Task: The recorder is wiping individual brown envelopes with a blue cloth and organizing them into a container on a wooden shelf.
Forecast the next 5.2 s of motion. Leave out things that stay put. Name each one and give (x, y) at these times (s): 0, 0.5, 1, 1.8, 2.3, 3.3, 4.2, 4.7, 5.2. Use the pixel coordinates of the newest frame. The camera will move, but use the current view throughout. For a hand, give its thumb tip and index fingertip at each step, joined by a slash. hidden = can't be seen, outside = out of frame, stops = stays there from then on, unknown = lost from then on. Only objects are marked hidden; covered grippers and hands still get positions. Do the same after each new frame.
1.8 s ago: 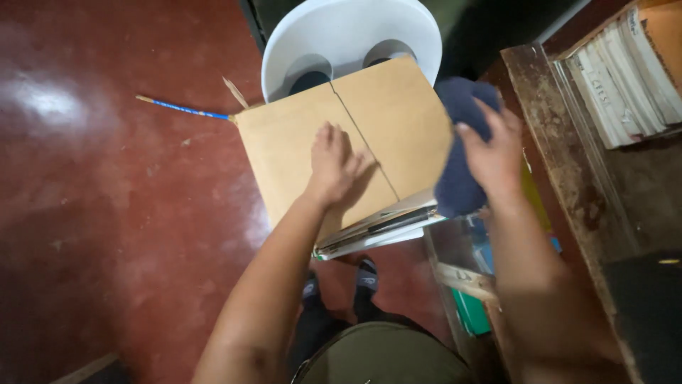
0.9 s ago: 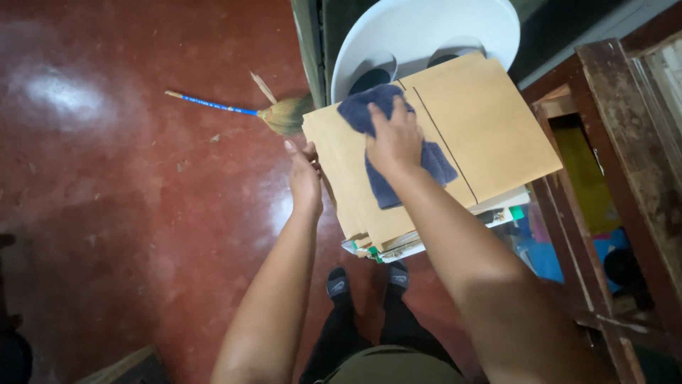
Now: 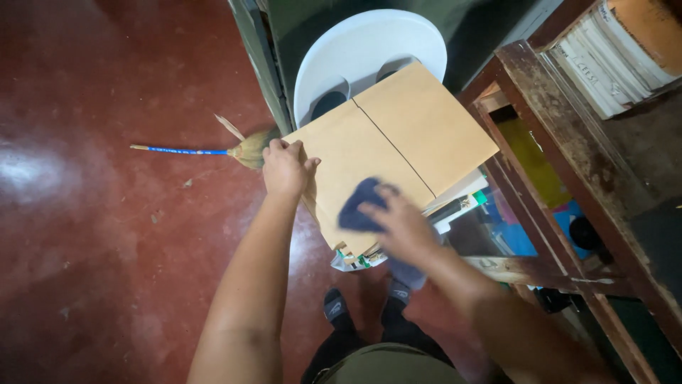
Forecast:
dark blue cloth: (375, 222) (512, 227) (583, 196) (389, 156) (391, 144) (346, 148) (364, 229) (473, 210) (359, 163)
brown envelope with elastic cord: (389, 155) (393, 153) (435, 118) (383, 155) (383, 155) (379, 161) (361, 155) (359, 153) (341, 189)
left hand: (315, 164)/(300, 147) (310, 132)/(301, 118) (330, 208)/(341, 199) (397, 200)/(360, 164) (404, 199)/(361, 163) (281, 192)/(271, 187) (266, 185)/(265, 182) (298, 167)/(262, 154) (256, 197)/(246, 196)
right hand: (382, 236)/(365, 204) (499, 206)/(505, 185) (596, 170)/(597, 154) (366, 153)/(357, 128) (369, 135)/(363, 110) (330, 141)/(336, 112) (367, 246)/(352, 213) (475, 192)/(485, 154) (343, 157)/(345, 132)

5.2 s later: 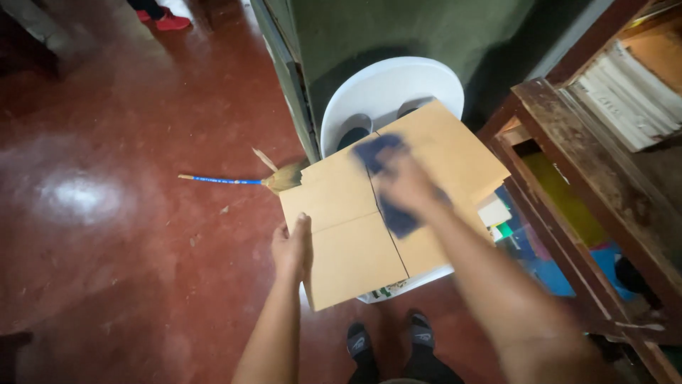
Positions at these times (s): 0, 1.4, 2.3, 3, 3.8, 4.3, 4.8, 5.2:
dark blue cloth: (396, 187) hidden (446, 162) (446, 162) (446, 162) (446, 162) (446, 175) (478, 211)
brown envelope with elastic cord: (378, 213) outside outside outside outside outside hidden hidden
left hand: (303, 221)/(293, 222) (450, 116)/(436, 90) outside outside outside outside (445, 244)/(410, 204) (460, 255)/(423, 214)
right hand: (382, 182)/(382, 161) outside outside outside outside outside (438, 170)/(457, 137) (441, 215)/(426, 192)

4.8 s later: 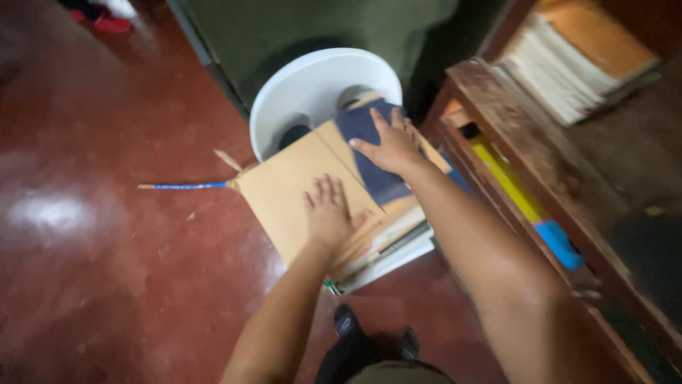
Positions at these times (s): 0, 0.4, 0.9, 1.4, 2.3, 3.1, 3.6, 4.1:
dark blue cloth: (375, 151) (406, 183) (368, 163) (461, 190) (330, 209) (367, 249) (393, 154) (419, 130)
brown envelope with elastic cord: (325, 190) (341, 183) (361, 172) (361, 172) (361, 172) (361, 172) (364, 174) (351, 173)
left hand: (370, 216)/(338, 181) (382, 225)/(349, 189) (391, 225)/(355, 191) (389, 225)/(356, 187) (314, 235)/(283, 218) (311, 199)/(288, 189) (327, 208)/(300, 195) (328, 202)/(281, 197)
right hand: (356, 145)/(375, 112) (366, 189)/(351, 168) (330, 155)/(320, 133) (447, 191)/(436, 164) (314, 217)/(289, 199) (365, 268)/(339, 254) (370, 158)/(370, 131) (402, 119)/(414, 95)

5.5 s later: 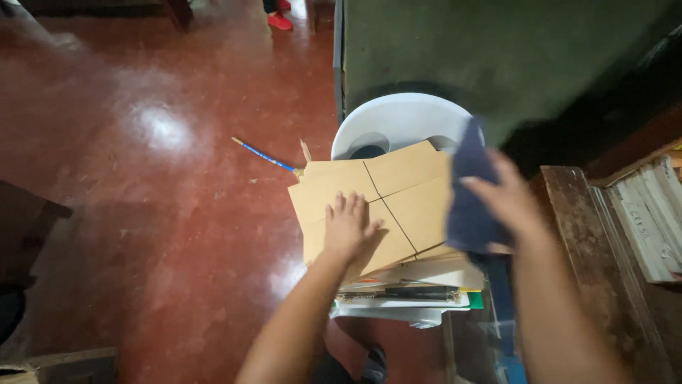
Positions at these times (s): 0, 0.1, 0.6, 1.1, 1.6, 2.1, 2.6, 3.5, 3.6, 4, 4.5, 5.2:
dark blue cloth: (474, 194) (428, 202) (440, 175) (472, 213) (407, 205) (324, 226) (299, 244) (367, 202) (351, 208) (436, 213) (418, 224) (418, 224)
brown envelope with elastic cord: (378, 213) (382, 215) (382, 215) (382, 215) (372, 226) (373, 221) (371, 223) (336, 220) (337, 223) (338, 221) (261, 151) outside
left hand: (383, 228)/(365, 202) (391, 238)/(369, 207) (391, 243)/(367, 212) (388, 246)/(365, 214) (345, 217)/(332, 197) (280, 202)/(287, 205) (289, 193)/(288, 201) (277, 192)/(267, 193) (288, 199)/(273, 199) (281, 199)/(266, 196) (176, 122)/(165, 110) outside/(660, 378)
right hand: (467, 185)/(485, 152) (419, 194)/(431, 166) (416, 179)/(421, 169) (456, 214)/(457, 194) (403, 202)/(403, 176) (304, 225)/(306, 203) (285, 247)/(284, 221) (363, 204)/(366, 180) (332, 203)/(336, 183) (426, 205)/(434, 194) (427, 193)/(456, 163) unknown

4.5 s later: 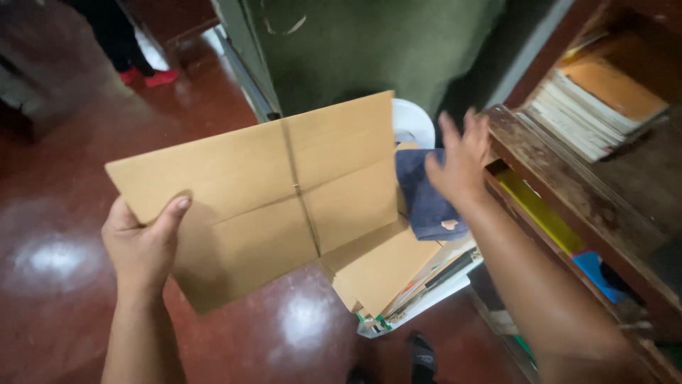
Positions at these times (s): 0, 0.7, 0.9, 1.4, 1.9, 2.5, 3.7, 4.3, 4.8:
dark blue cloth: (426, 197) (426, 197) (426, 197) (426, 197) (426, 197) (426, 197) (433, 205) (427, 209) (402, 197)
brown envelope with elastic cord: (272, 194) outside outside outside outside outside hidden hidden hidden
left hand: (183, 204)/(165, 199) outside outside outside outside outside (425, 243)/(396, 222) (442, 254)/(411, 226) (446, 246)/(410, 220)
right hand: (433, 159)/(445, 122) outside unknown

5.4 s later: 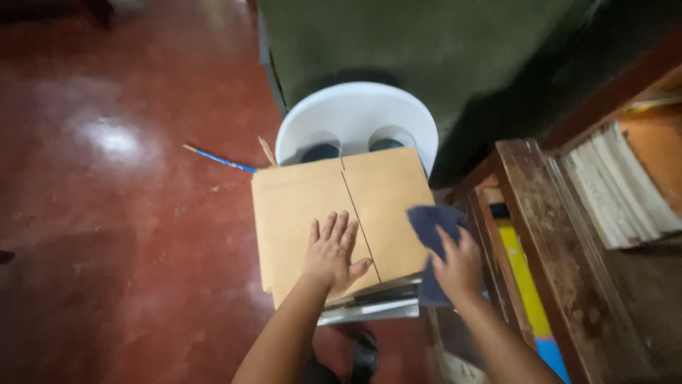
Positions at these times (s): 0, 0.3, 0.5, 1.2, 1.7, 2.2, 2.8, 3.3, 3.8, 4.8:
dark blue cloth: (442, 251) (440, 211) (354, 216) (306, 202) (372, 250) (221, 229) (385, 218) (329, 171) (420, 202) (502, 229)
left hand: (370, 265)/(353, 223) (320, 195)/(329, 187) (269, 174)/(281, 163) (296, 204)/(284, 181) (354, 278)/(353, 240) (212, 222)/(198, 217) (359, 237)/(328, 206) (359, 246)/(323, 203) (365, 242)/(329, 195) (303, 169)/(316, 144)
right hand: (432, 254)/(439, 227) (423, 211)/(441, 183) (365, 188)/(367, 174) (367, 203)/(369, 185) (373, 203)/(378, 181) (361, 191)/(359, 184) (360, 241)/(361, 201) (313, 177)/(311, 153) (405, 217)/(413, 195) (509, 234)/(514, 228)

